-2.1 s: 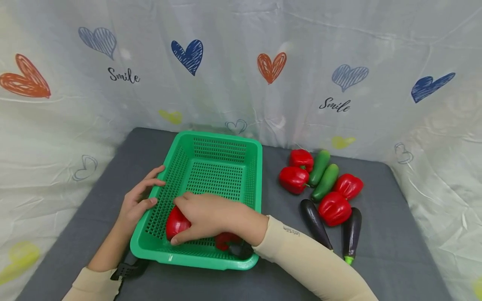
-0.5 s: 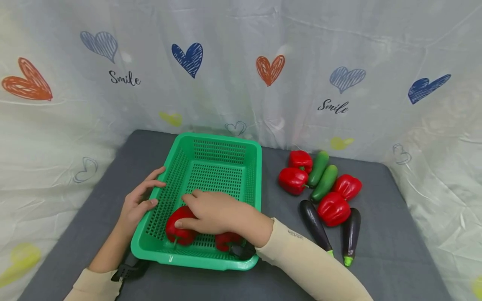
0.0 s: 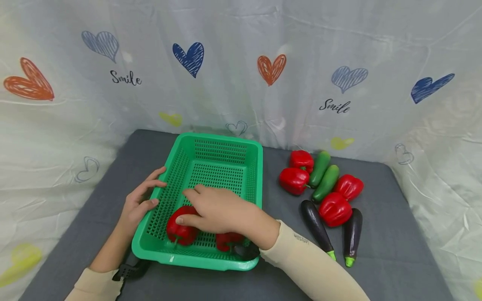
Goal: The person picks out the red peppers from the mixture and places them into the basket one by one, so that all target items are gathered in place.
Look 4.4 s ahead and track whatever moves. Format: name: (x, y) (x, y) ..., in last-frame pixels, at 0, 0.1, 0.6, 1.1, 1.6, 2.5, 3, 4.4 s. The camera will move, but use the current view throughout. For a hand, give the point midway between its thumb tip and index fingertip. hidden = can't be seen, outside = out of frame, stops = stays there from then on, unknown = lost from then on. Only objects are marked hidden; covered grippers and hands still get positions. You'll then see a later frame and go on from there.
right hand: (180, 208) (182, 205) (191, 197) (201, 192) (214, 185) (247, 167) (272, 161) (292, 170)

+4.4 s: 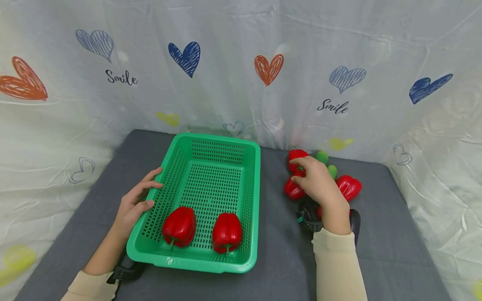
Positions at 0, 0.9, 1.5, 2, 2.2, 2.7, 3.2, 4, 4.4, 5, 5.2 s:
red bell pepper: (296, 187) (294, 188) (293, 188) (292, 185) (291, 178) (282, 156) (260, 146) (221, 157) (207, 163) (191, 176) (189, 180)
right hand: (290, 171) (288, 182) (287, 183) (287, 178) (287, 172) (277, 152) (255, 143) (214, 153) (200, 159) (183, 173) (183, 176)

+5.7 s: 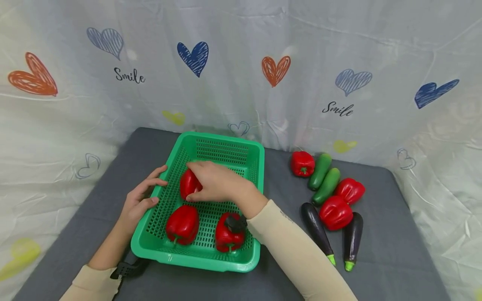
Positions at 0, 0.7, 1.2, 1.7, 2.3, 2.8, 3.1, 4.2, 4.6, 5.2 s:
right hand: (185, 181) (182, 186) (182, 186) (185, 180) (204, 166) (208, 161) (208, 161) (246, 149) (275, 144) (296, 148)

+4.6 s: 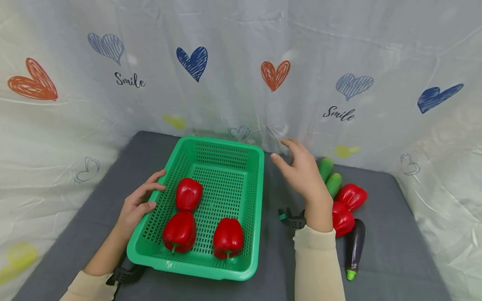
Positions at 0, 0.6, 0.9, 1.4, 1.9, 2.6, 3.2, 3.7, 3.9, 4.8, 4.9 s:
red bell pepper: (303, 169) (303, 169) (302, 169) (301, 170) (295, 173) (291, 175) (290, 175) (289, 175) (291, 173) (288, 157) (285, 156)
right hand: (275, 148) (296, 152) (296, 157) (297, 162) (294, 168) (291, 167) (290, 168) (289, 167) (291, 165) (288, 151) (286, 150)

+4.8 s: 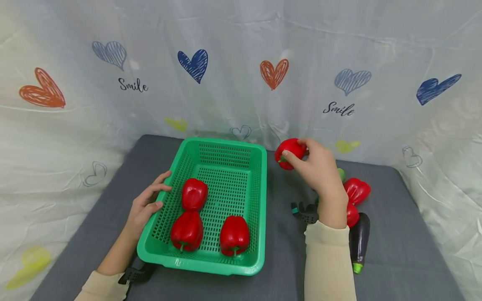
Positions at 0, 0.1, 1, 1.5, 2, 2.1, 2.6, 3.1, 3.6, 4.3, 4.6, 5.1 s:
red bell pepper: (290, 154) (287, 153) (255, 151) (226, 161) (213, 171) (213, 172) (212, 177) (213, 179) (214, 182) (219, 190) (220, 192) (218, 196)
right hand: (290, 148) (287, 147) (253, 148) (223, 159) (209, 168) (209, 168) (209, 171) (210, 174) (210, 178) (215, 185) (215, 189) (213, 193)

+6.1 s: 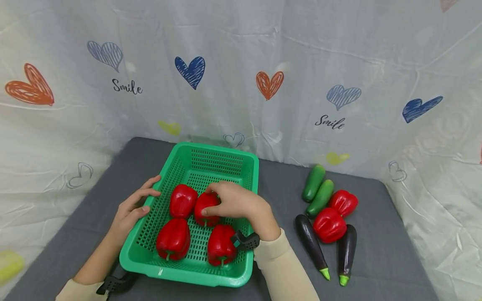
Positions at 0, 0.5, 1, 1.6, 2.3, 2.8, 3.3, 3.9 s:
right hand: (202, 206) (203, 202) (206, 198) (214, 192) (231, 185) (242, 185) (246, 186) (264, 198)

